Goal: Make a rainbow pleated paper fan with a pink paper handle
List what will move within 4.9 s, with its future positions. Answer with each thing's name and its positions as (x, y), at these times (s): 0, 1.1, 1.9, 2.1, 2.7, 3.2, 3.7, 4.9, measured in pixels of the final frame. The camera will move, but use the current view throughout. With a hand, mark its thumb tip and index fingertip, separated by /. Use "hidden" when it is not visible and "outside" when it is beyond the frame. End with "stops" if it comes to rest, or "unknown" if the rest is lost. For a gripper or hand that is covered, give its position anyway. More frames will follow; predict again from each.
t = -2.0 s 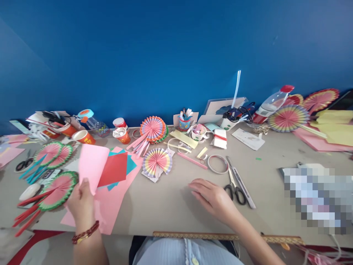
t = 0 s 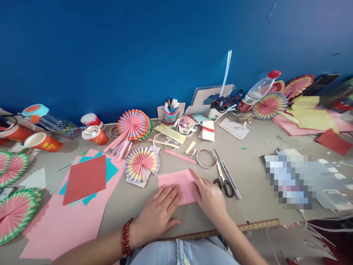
silver utility knife: (229, 176) (229, 176) (229, 176) (229, 176) (229, 176) (229, 176) (229, 176) (210, 181)
left hand: (180, 222)/(183, 194) (183, 228)/(182, 193) (182, 230)/(182, 195) (182, 231)/(182, 195) (183, 238)/(183, 195) (182, 244)/(185, 199) (158, 242)/(164, 207) (180, 204)/(178, 175)
right hand: (196, 183)/(189, 168) (193, 178)/(189, 169) (195, 178)/(193, 169) (194, 178)/(193, 170) (194, 180)/(191, 171) (199, 210)/(192, 198) (206, 211)/(196, 198) (223, 192)/(220, 189)

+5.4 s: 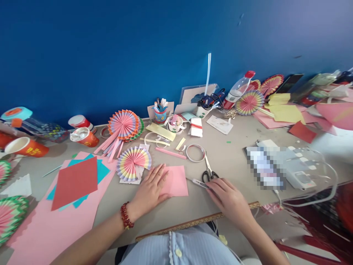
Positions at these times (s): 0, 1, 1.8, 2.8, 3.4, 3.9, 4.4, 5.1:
silver utility knife: (202, 185) (202, 196) (194, 198) (184, 198) (184, 198) (180, 199) (168, 201) (166, 213)
left hand: (171, 195)/(170, 171) (176, 220)/(186, 188) (176, 221)/(186, 188) (177, 191)/(185, 173) (174, 185)/(183, 168) (174, 184)/(182, 167) unknown
right hand: (211, 188)/(206, 185) (215, 199)/(203, 194) (208, 203)/(196, 197) (196, 202)/(185, 197) (195, 201)/(184, 197) (189, 202)/(181, 198) (177, 203)/(170, 199) (182, 209)/(171, 208)

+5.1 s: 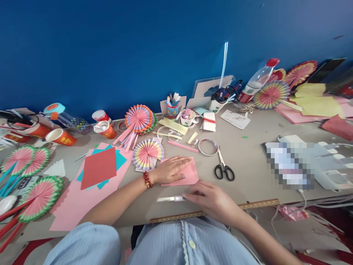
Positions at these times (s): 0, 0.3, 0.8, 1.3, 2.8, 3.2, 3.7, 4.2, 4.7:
pink paper sheet: (179, 172) (181, 171) (181, 174) (183, 176) (180, 177) (180, 176) (179, 180) (177, 174) (178, 174)
pink paper half-sheet: hidden hidden hidden (194, 157) (168, 116) stops
silver utility knife: (179, 199) (238, 156) (243, 161) stops
left hand: (187, 178)/(195, 162) (179, 170)/(188, 167) (178, 186)/(181, 173) (175, 180)/(172, 160) (182, 197)/(185, 176) (178, 195)/(180, 178) (168, 185)/(172, 185) (180, 200)/(183, 184) (185, 209)/(181, 180)
right hand: (194, 197)/(184, 196) (242, 164)/(239, 156) (202, 168)/(198, 158) (210, 152)/(208, 155) (185, 163)/(181, 159) (190, 189)/(186, 182) (195, 184)/(191, 186) (189, 170)/(188, 173) (189, 170)/(188, 171)

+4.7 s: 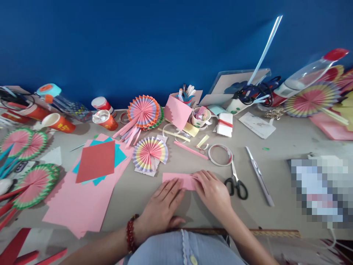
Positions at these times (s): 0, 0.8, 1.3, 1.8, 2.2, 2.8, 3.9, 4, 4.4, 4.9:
pink paper sheet: (181, 182) (182, 182) (183, 181) (182, 181) (182, 182) (182, 182) (184, 186) (186, 185) (183, 174) (183, 185)
left hand: (186, 223)/(184, 189) (187, 224)/(183, 188) (186, 217)/(183, 188) (187, 218)/(184, 187) (190, 228)/(184, 188) (165, 215)/(167, 188) (160, 204)/(165, 192) (169, 202)/(173, 188) (182, 181)/(185, 180) (180, 189)/(183, 179)
right hand: (195, 179)/(193, 180) (197, 178)/(194, 173) (202, 177)/(200, 171) (202, 181)/(197, 174) (192, 201)/(188, 187) (208, 203)/(200, 190) (196, 188)/(197, 189) (194, 188)/(198, 191) (184, 197)/(184, 187) (196, 190)/(186, 188)

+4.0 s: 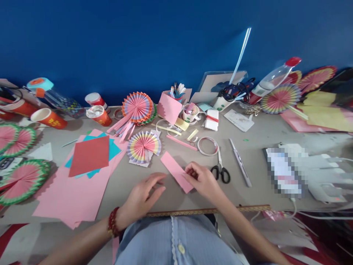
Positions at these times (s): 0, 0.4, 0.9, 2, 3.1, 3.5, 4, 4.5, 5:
pink paper sheet: (177, 172) (175, 162) (175, 172) (167, 173) (167, 170) stops
left hand: (162, 187)/(166, 175) (174, 167)/(176, 168) (172, 175)/(174, 168) (166, 163)/(169, 160) (170, 201)/(174, 184) (176, 214)/(176, 185) (176, 217)/(174, 183) unknown
right hand: (185, 174)/(188, 176) (175, 181)/(176, 173) (186, 175)/(178, 175) (183, 185)/(179, 187) (182, 173)/(181, 176) (183, 175)/(183, 178) stops

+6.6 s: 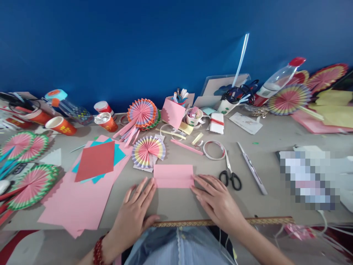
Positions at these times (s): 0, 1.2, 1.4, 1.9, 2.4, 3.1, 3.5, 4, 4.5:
left hand: (159, 215)/(157, 185) (177, 215)/(177, 189) (170, 195)/(172, 194) (161, 192)/(163, 191) (164, 189)/(165, 188) (157, 186)/(162, 180) (171, 215)/(172, 189) (171, 217)/(172, 190) (172, 220)/(172, 190)
right hand: (201, 196)/(190, 189) (184, 197)/(173, 186) (184, 196)/(175, 186) (182, 190)/(178, 185) (183, 190)/(179, 185) (187, 180)/(186, 184) (187, 180)/(186, 183) (184, 179)/(185, 181) (183, 177)/(185, 181)

